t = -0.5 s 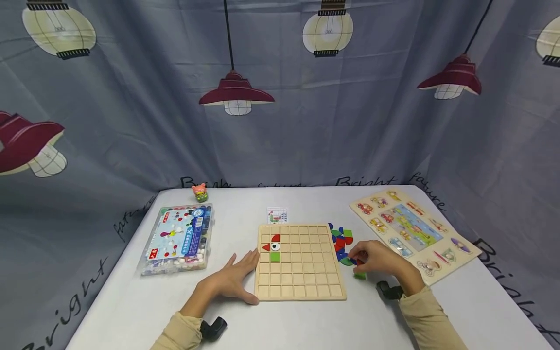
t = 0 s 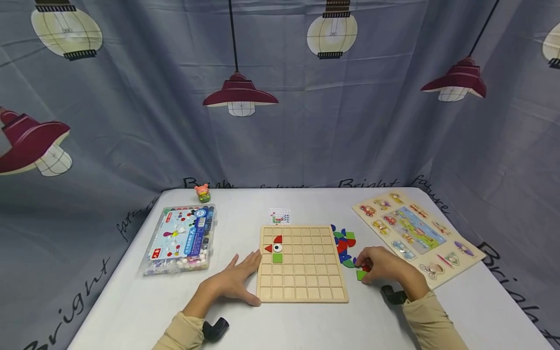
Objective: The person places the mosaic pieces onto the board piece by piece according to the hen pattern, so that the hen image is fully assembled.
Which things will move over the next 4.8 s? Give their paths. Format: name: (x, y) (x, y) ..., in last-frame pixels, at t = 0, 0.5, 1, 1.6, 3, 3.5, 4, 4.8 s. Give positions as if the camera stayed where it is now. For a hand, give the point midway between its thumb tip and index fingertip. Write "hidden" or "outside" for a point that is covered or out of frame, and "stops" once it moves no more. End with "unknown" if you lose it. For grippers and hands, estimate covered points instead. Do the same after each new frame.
light green square tile: (361, 275) (356, 274) (356, 275) (356, 275) (313, 263) (287, 267) (278, 269) (277, 269)
right hand: (365, 277) (361, 279) (363, 279) (361, 279) (320, 267) (293, 271) (283, 273) (283, 273)

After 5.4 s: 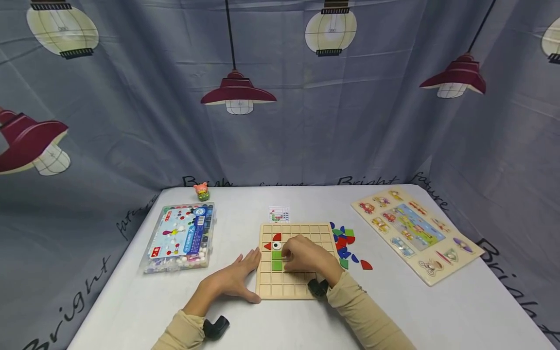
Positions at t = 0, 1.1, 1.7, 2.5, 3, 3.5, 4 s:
dark green quarter-circle tile: (344, 263) (344, 263) (345, 263) (347, 264) (348, 262) (329, 259) (293, 267)
right hand: (290, 265) (348, 262) (351, 268) (353, 271) (353, 267) (335, 263) (299, 270)

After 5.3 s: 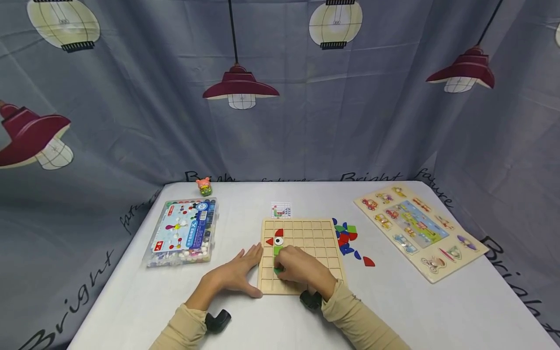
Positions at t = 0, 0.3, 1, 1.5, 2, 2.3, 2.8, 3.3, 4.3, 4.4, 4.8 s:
light green square tile: (352, 229) (352, 229) (352, 229) (352, 229) (352, 228) (352, 228) (356, 225) (355, 226) (339, 236) (336, 238) (317, 250)
right hand: (282, 276) (284, 275) (295, 256) (338, 233) (354, 230) (356, 229) (359, 228) (360, 229) (344, 238) (341, 241) (321, 252)

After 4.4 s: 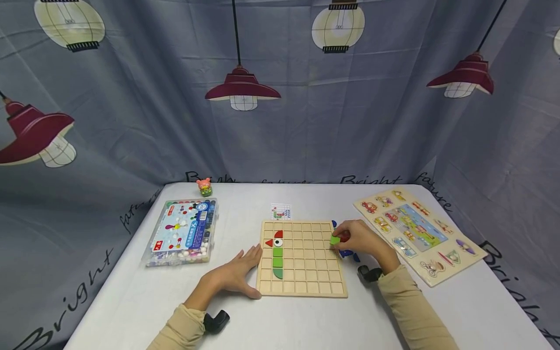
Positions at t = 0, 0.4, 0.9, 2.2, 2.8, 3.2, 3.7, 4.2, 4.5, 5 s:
light green square tile: (335, 240) (316, 252) (296, 273) (289, 274) stops
right hand: (340, 243) (321, 254) (300, 275) (292, 278) (293, 278) (293, 277) (321, 258) (342, 247) stops

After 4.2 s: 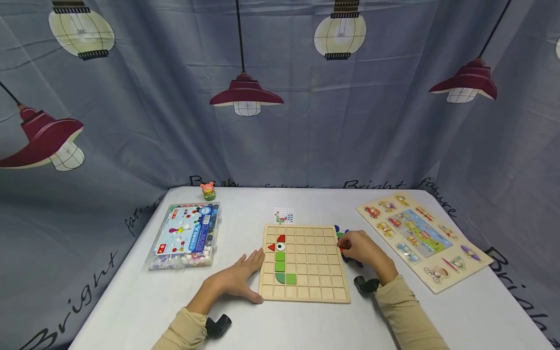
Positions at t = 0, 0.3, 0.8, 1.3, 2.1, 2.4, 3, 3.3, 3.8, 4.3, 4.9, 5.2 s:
red triangle tile: (344, 248) (343, 248) (344, 248) (344, 248) (345, 251) (346, 251) (347, 249) (333, 252) (299, 280) (291, 291) stops
right hand: (345, 251) (346, 252) (348, 253) (347, 252) (348, 254) (351, 255) (351, 252) (337, 255) (304, 283) (294, 295) (292, 300) (293, 300)

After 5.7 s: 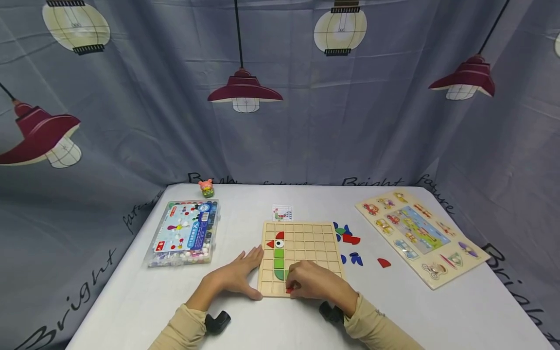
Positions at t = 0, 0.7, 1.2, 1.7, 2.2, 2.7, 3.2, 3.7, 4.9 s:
dark green quarter-circle tile: (339, 230) (339, 230) (339, 230) (341, 229) (343, 228) (344, 227) (344, 231) (346, 231) (312, 269)
right hand: (293, 295) (318, 258) (344, 233) (343, 230) (347, 231) (345, 232) (348, 233) (349, 234) (314, 273)

